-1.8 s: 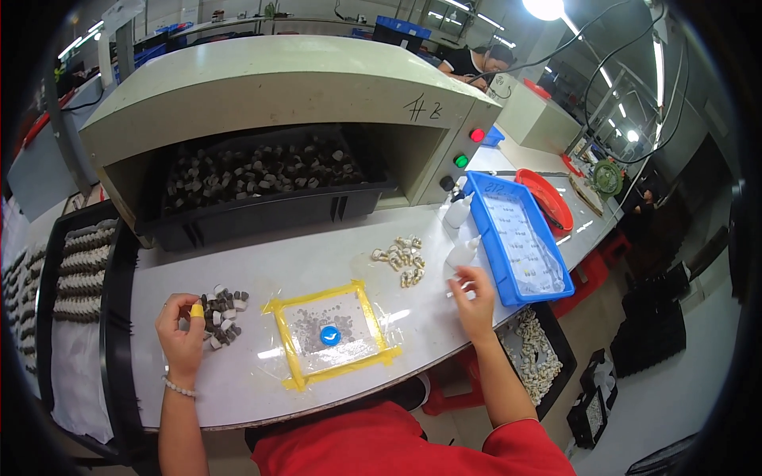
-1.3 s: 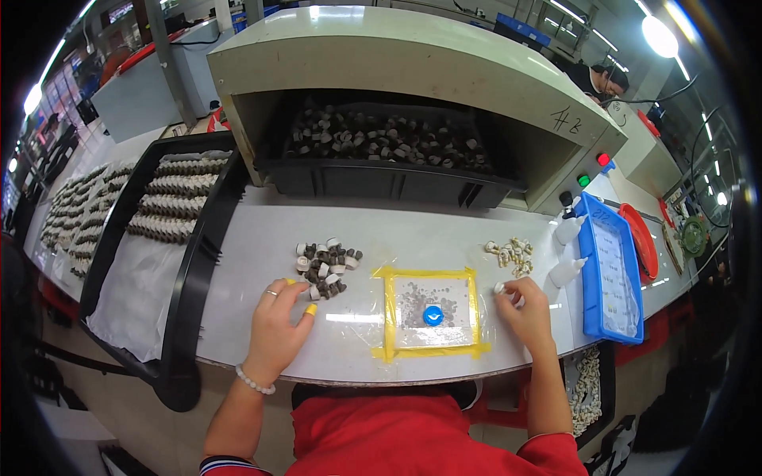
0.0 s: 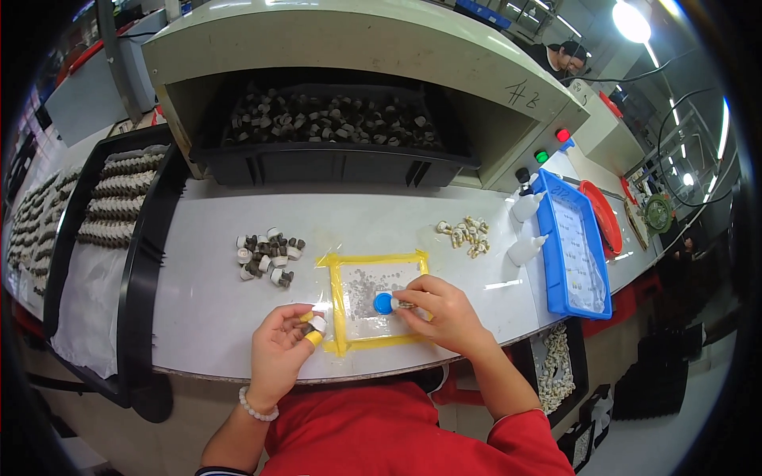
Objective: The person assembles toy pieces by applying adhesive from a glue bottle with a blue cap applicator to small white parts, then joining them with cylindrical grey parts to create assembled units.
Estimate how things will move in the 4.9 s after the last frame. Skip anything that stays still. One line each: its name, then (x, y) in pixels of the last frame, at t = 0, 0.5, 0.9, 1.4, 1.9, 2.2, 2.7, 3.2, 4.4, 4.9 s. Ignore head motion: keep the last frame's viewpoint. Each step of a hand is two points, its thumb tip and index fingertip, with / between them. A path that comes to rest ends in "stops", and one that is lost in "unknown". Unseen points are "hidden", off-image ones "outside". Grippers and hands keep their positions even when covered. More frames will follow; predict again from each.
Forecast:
grey and white toy lower body: (313, 326) (348, 324) (359, 328) (360, 332) (364, 338) (361, 341) (217, 321) (232, 323) stops
small white toy upper body: (399, 303) (388, 302) (389, 300) (372, 325) (375, 332) (376, 338) (222, 306) (230, 306) stops
grey and white toy lower body: hidden hidden hidden hidden hidden hidden hidden (275, 279) (352, 330) (361, 327)
small white toy upper body: hidden hidden hidden hidden hidden hidden (481, 244) (426, 300) (393, 300) (388, 310)
left hand: (317, 334)/(311, 310) (345, 335)/(346, 314) (351, 336)/(353, 319) (351, 337)/(357, 323) (356, 343)/(361, 329) (351, 348)/(354, 334) (225, 333)/(215, 316) (281, 304)/(282, 278) (349, 340)/(350, 319) (353, 338)/(354, 319)
right hand: (405, 310)/(400, 295) (396, 310)/(387, 296) (395, 309)/(390, 293) (383, 334)/(371, 315) (383, 341)/(373, 323) (388, 341)/(377, 323) (476, 253)/(484, 244) (430, 304)/(424, 288) (398, 308)/(390, 292) (395, 316)/(384, 297)

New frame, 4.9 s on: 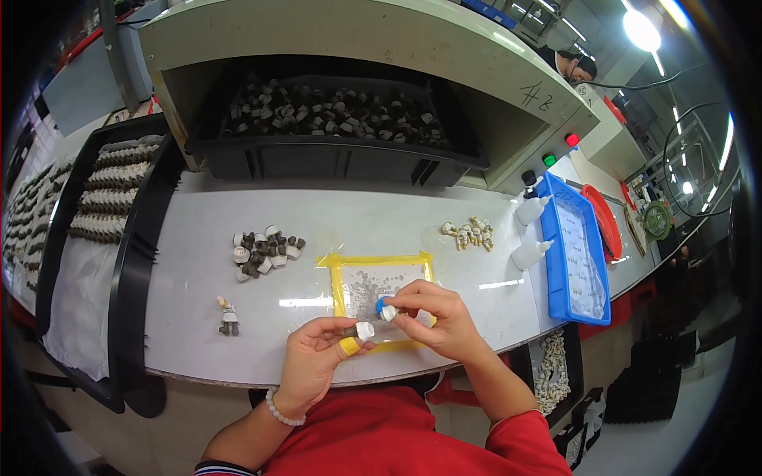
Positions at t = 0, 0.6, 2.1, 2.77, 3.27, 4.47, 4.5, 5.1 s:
grey and white toy lower body: (229, 325) (229, 325) (229, 325) (229, 327) (225, 327) (218, 326) stops
grey and white toy lower body: (362, 331) (361, 338) (265, 343) (238, 337) (234, 334) (226, 331) stops
small white toy upper body: (389, 313) (373, 332) (274, 328) (245, 320) (238, 319) (229, 315) stops
left hand: (353, 342)/(354, 322) (354, 342)/(358, 329) (243, 345)/(225, 323) (252, 338)/(226, 317) (247, 337)/(225, 315) (241, 340)/(223, 315) (239, 338)/(220, 314) (250, 298)/(255, 276)
right hand: (397, 320)/(387, 301) (385, 339)/(373, 320) (444, 298)/(443, 282) (445, 299)/(445, 281) (445, 298)/(442, 280) (447, 297)/(443, 279) (448, 297)/(444, 279) (434, 306)/(434, 293)

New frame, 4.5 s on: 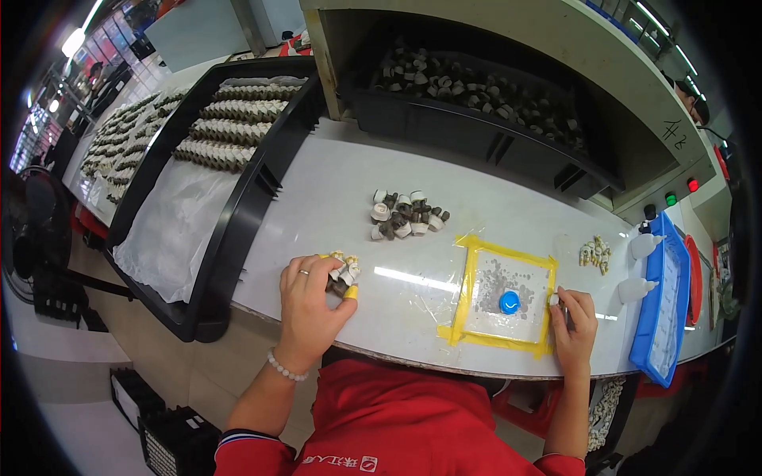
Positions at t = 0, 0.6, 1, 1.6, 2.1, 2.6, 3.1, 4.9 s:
grey and white toy lower body: hidden hidden (416, 291) (450, 319) (479, 325) (474, 335) (399, 320) hidden
small white toy upper body: (555, 299) (543, 306) (515, 303) (515, 300) (508, 319) (487, 334) (405, 305) hidden
left hand: (350, 295)/(341, 266) (377, 258)/(390, 237) (397, 300)/(410, 279) (444, 331)/(451, 311) (469, 335)/(476, 314) (464, 338)/(471, 323) (389, 332)/(396, 316) (435, 312)/(442, 298)
right hand: (558, 310)/(561, 292) (546, 315)/(551, 302) (521, 313)/(522, 299) (520, 310)/(520, 296) (513, 328)/(512, 306) (493, 341)/(492, 320) (580, 259)/(590, 253) (496, 303)/(502, 299)

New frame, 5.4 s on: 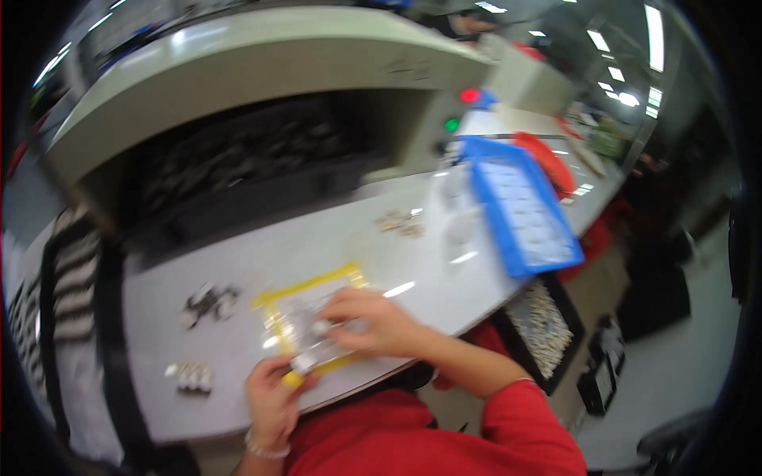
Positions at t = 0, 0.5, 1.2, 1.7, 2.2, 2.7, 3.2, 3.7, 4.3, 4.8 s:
grey and white toy lower body: (302, 364) (299, 371) (279, 397) (221, 396) (216, 396) (209, 397) stops
small white toy upper body: (321, 327) (309, 361) (282, 383) (222, 381) (219, 381) (215, 380) stops
grey and white toy lower body: hidden hidden hidden hidden hidden (249, 347) (301, 360) (307, 360) (312, 367) (268, 393)
small white toy upper body: hidden hidden hidden (410, 241) (361, 318) (324, 326) (324, 323) (316, 351) (321, 360) (271, 380)
left hand: (293, 371)/(287, 356) (296, 379)/(295, 362) (284, 405)/(273, 393) (229, 410)/(214, 399) (227, 358)/(211, 330) (250, 364)/(244, 342) (302, 376)/(296, 352) (302, 375)/(298, 352) (312, 381)/(308, 362) (275, 412)/(272, 397)
right hand: (332, 335)/(320, 321) (322, 365)/(304, 353) (382, 266)/(379, 251) (413, 248)/(411, 234) (370, 320)/(358, 308) (337, 329)/(325, 320) (336, 328)/(321, 317) (328, 355)/(309, 340) (332, 364)/(316, 350) (390, 232)/(389, 216)

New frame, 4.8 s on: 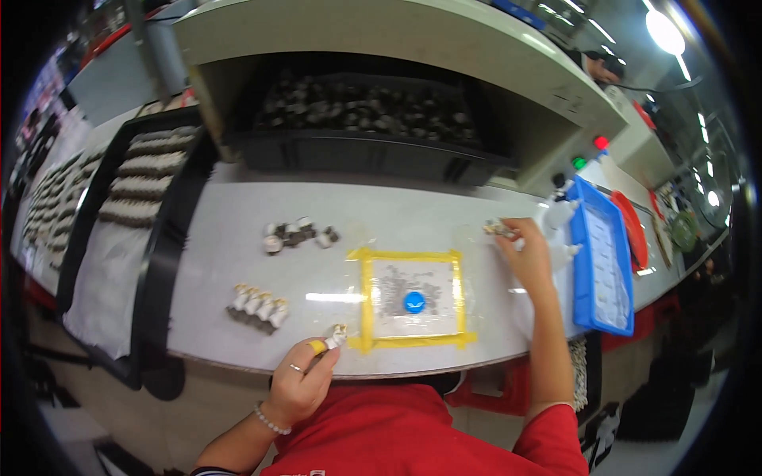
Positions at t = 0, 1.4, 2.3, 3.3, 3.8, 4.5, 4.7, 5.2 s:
grey and white toy lower body: (330, 344) (290, 329) (282, 325) hidden hidden hidden hidden hidden
small white toy upper body: (339, 332) (296, 313) (288, 308) hidden hidden hidden hidden hidden
row of assembled toy figures: hidden (271, 311) (266, 305) (157, 238) (148, 241) (137, 245) stops
grey and white toy lower body: hidden (274, 247) (274, 247) (274, 247) (274, 247) (267, 247) (277, 273) (374, 322)
small white toy upper body: hidden hidden hidden hidden (494, 234) (449, 289) (446, 299) (446, 312)
left hand: (325, 364)/(334, 350) (297, 337)/(261, 302) (285, 333)/(252, 299) (163, 249)/(149, 239) (151, 252)/(138, 237) (274, 258)/(262, 244) (282, 283)/(278, 264) (375, 336)/(378, 305)
right hand: (501, 241)/(506, 226) (496, 240)/(501, 226) (496, 241)/(500, 228) (495, 241)/(498, 229) (493, 242)/(499, 232) (454, 297)/(455, 283) (453, 306)/(453, 292) (452, 322)/(450, 307)

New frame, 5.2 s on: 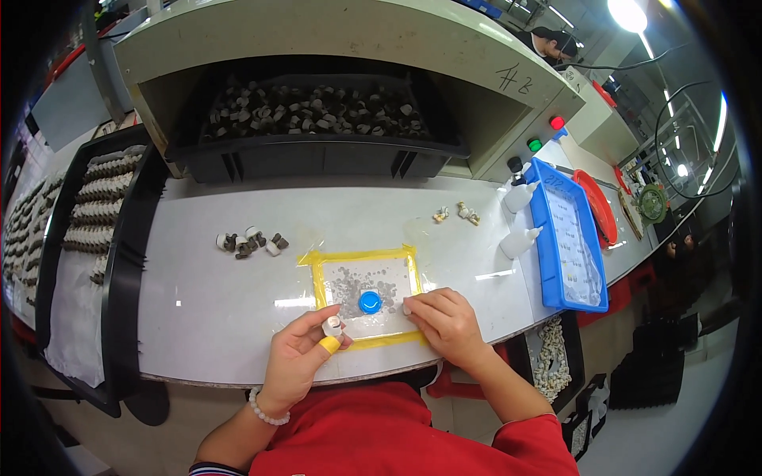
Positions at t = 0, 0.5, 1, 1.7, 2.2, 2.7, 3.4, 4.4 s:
grey and white toy lower body: (332, 326) (343, 330) (349, 331) (347, 335) (350, 341) (240, 330) (211, 298) (211, 298)
small white toy upper body: (407, 308) (377, 301) (377, 301) (363, 329) (363, 337) (250, 318) hidden (225, 288)
grey and white toy lower body: hidden hidden hidden hidden hidden hidden (266, 238) (330, 350)
small white toy upper body: hidden hidden hidden hidden hidden (465, 211) (425, 277) (374, 302)
left hand: (335, 340)/(336, 308) (344, 347)/(342, 318) (347, 348)/(345, 321) (347, 349)/(345, 326) (348, 355)/(346, 336) (244, 344)/(234, 327) (276, 269)/(280, 252) (325, 352)/(325, 337)
right hand: (415, 318)/(411, 303) (388, 309)/(384, 297) (387, 310)/(380, 297) (374, 339)/(363, 320) (373, 344)/(361, 327) (465, 219)/(464, 202) (430, 288)/(428, 273) (380, 312)/(375, 297)

